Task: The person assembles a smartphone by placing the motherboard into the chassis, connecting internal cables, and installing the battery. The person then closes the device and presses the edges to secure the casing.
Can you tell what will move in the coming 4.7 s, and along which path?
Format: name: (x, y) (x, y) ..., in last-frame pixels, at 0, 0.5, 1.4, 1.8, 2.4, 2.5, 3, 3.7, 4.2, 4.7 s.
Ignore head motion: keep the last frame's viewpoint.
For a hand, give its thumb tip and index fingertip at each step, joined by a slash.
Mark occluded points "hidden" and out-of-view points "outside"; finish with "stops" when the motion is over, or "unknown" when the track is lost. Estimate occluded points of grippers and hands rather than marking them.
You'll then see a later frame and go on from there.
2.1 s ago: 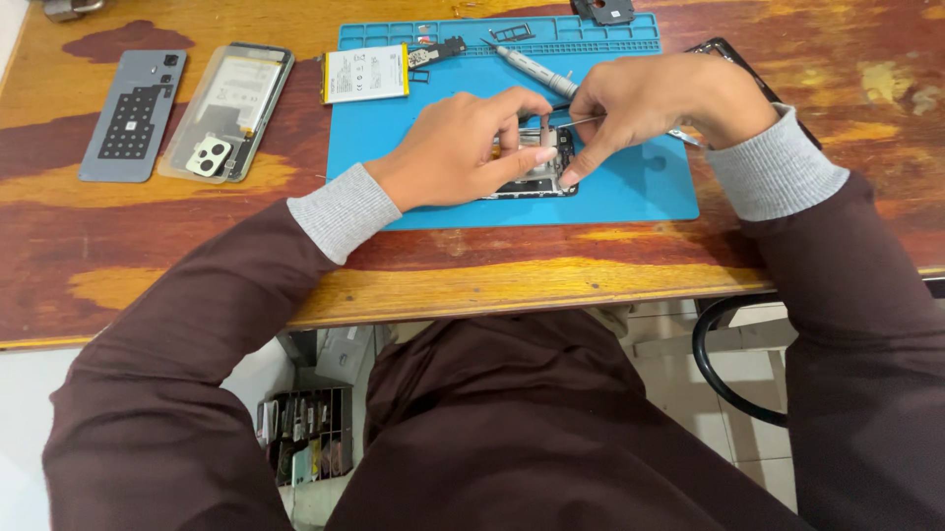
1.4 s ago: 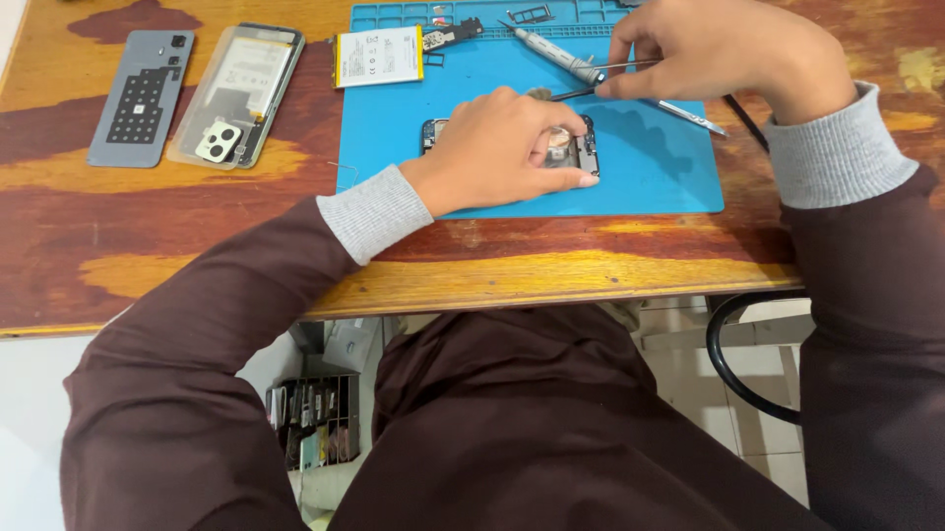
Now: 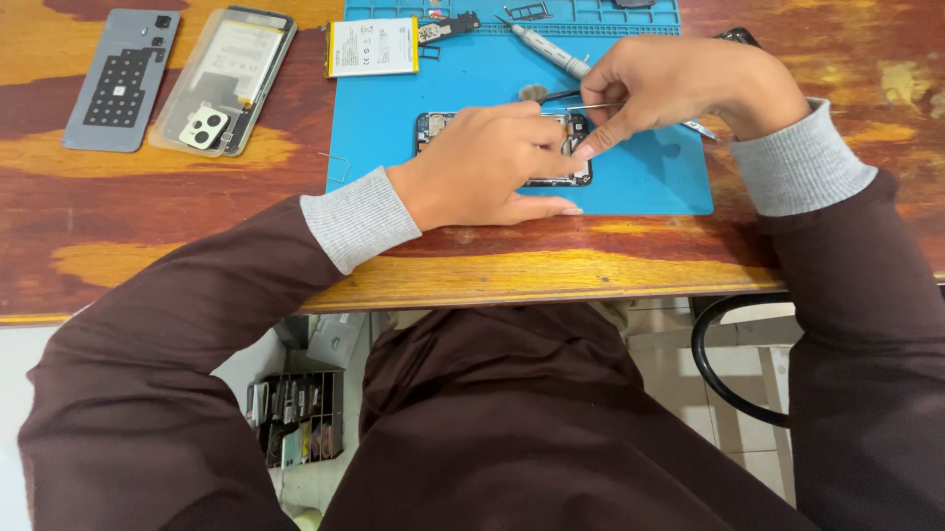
white battery with yellow edges: (374, 47) (374, 47) (374, 47) (374, 47) (374, 47) (374, 47) (373, 50) (496, 56) (610, 4) (621, 13)
thin metal pry tool: (602, 106) (590, 103) (587, 109) (615, 114) (617, 44) (622, 40) (610, 62) (621, 64) (634, 66) (634, 66)
left hand: (568, 217)/(572, 176) (560, 220)/(559, 181) (554, 229)/(572, 180) (546, 220)/(548, 177) (534, 203)/(558, 152) (529, 200)/(557, 146) (379, 87)/(352, 18) (497, 73)/(474, 29) (458, 199)/(470, 112) (462, 210)/(459, 147)
right hand: (586, 162)/(622, 133) (579, 159)/(623, 120) (589, 182)/(622, 133) (611, 175)/(604, 153) (613, 61)/(611, 38) (622, 51)/(616, 28) (625, 63)/(619, 45) (517, 53)/outside outside outside

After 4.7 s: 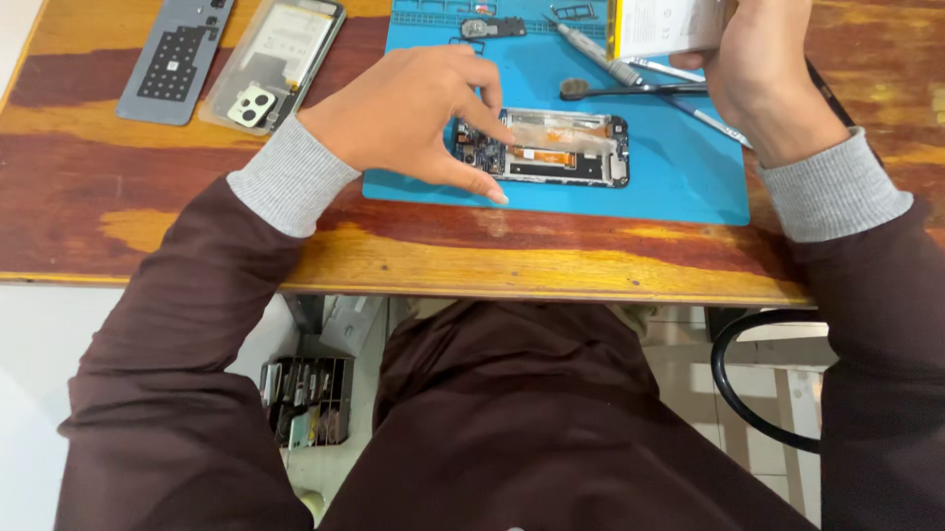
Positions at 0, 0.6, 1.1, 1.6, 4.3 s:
white battery with yellow edges: (667, 21) (664, 29) (662, 36) (661, 40) (629, 47)
left hand: (493, 206)/(494, 144) (486, 215)/(490, 149) (492, 244)/(480, 156) (514, 242)/(478, 155) (524, 170)/(509, 125)
right hand: outside outside outside outside (691, 18)/(671, 23)

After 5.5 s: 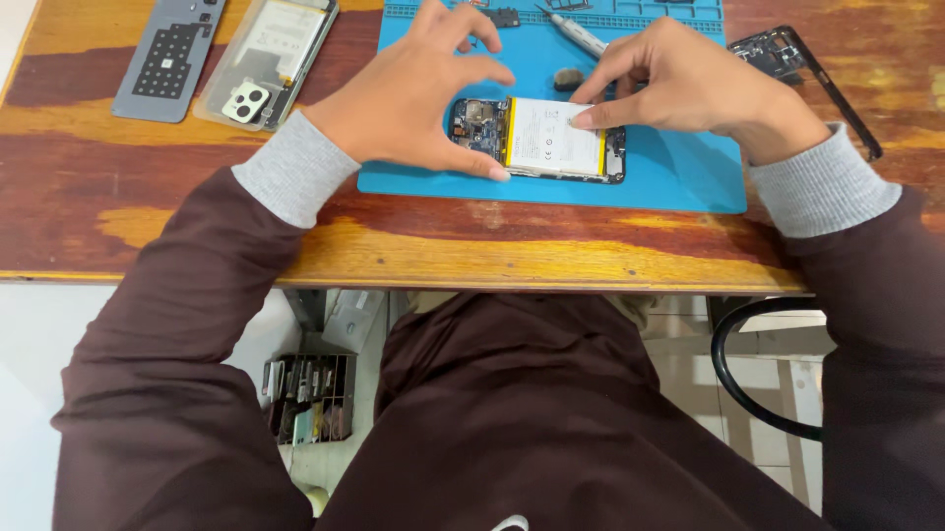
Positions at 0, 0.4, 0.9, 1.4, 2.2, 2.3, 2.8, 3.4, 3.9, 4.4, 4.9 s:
white battery with yellow edges: (557, 137) (557, 145) (562, 145) (565, 145) (565, 148) (565, 149) (563, 151) stops
left hand: (497, 181)/(502, 88) (497, 185)/(502, 103) (496, 186)/(508, 97) (497, 190)/(537, 105) (500, 192)/(541, 112) (500, 191)/(540, 111) (500, 195)/(543, 106) (501, 186)/(531, 92) (512, 163)/(529, 73) (513, 162)/(517, 76) (512, 162)/(515, 69)
right hand: (582, 129)/(576, 106) (582, 139)/(581, 120) (595, 126)/(590, 111) (596, 117)/(594, 110) (603, 95)/(590, 107) (605, 91)/(593, 110) (611, 86)/(604, 114) (598, 164)/(581, 112) (586, 162)/(540, 99) (547, 165)/(523, 120) (523, 174)/(513, 117)

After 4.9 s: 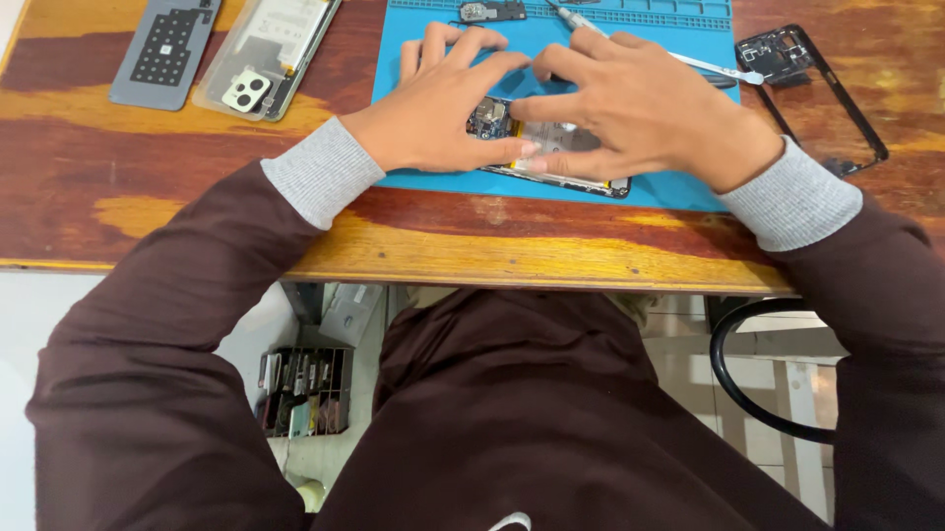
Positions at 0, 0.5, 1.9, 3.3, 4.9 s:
left hand: (517, 159)/(523, 65) (518, 162)/(520, 68) (519, 162)/(517, 74) (517, 161)/(518, 78) (348, 39)/(307, 9)
right hand: (530, 171)/(521, 113) (527, 198)/(518, 112) (505, 209)/(535, 131) (514, 197)/(521, 127) (530, 198)/(516, 121)

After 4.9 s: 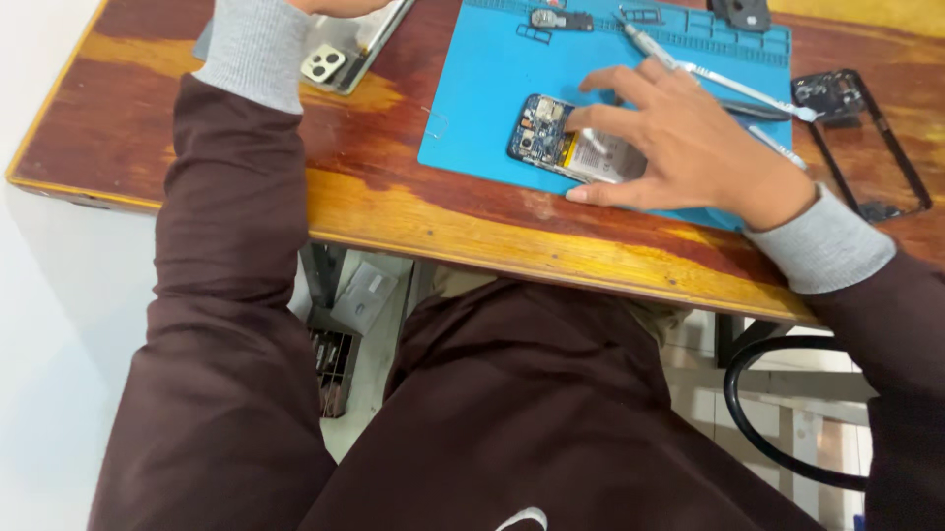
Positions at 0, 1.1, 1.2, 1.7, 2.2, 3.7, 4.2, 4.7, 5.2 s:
black phone housing frame: (859, 145) (859, 145) (862, 147) (882, 128) (825, 60) (608, 144) (607, 146) (605, 144) (623, 145)
left hand: (418, 34)/(381, 2) (562, 194)/(582, 117) (558, 194)/(575, 115) (529, 197)/(535, 136) (569, 155)/(554, 104) (512, 191)/(535, 99) (511, 187)/(535, 99) (505, 189)/(541, 97) (512, 195)/(550, 98)
right hand: (579, 203)/(575, 127) (836, 72)/(880, 87) (840, 102)/(884, 115) (872, 94)/(886, 95) outside/(829, 14) (647, 205)/(650, 116) (647, 215)/(649, 120) (646, 211)/(656, 117) (641, 209)/(659, 107)

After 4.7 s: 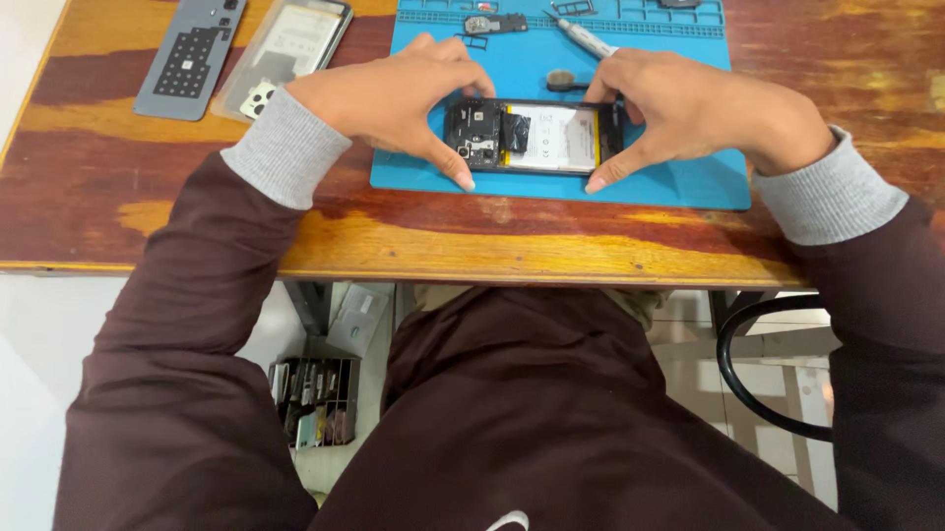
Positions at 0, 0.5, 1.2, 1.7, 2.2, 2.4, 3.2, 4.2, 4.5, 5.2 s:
open smartphone chassis: (533, 139) (541, 138) (538, 143) (541, 146) (538, 145) (541, 145) (544, 31) (528, 21) outside outside
white battery with yellow edges: (551, 137) (558, 138) (553, 143) (555, 146) (554, 147) (557, 147) (566, 30) (547, 15) outside outside
black phone housing frame: (533, 137) (541, 138) (538, 143) (541, 146) (537, 145) (540, 145) (544, 31) (528, 20) outside outside
left hand: (460, 191)/(484, 96) (467, 197)/(492, 96) (465, 195)/(479, 106) (499, 200)/(483, 106) (496, 200)/(479, 99) (499, 202)/(486, 99) outside/(480, 13) outside/(468, 8) outside outside/(483, 21)
right hand: (602, 195)/(601, 102) (595, 194)/(601, 91) (595, 196)/(604, 106) (595, 202)/(607, 107) (599, 205)/(616, 108) (599, 208)/(608, 109) (639, 2)/outside (622, 10)/(600, 61) outside/(615, 41) outside/(620, 29)

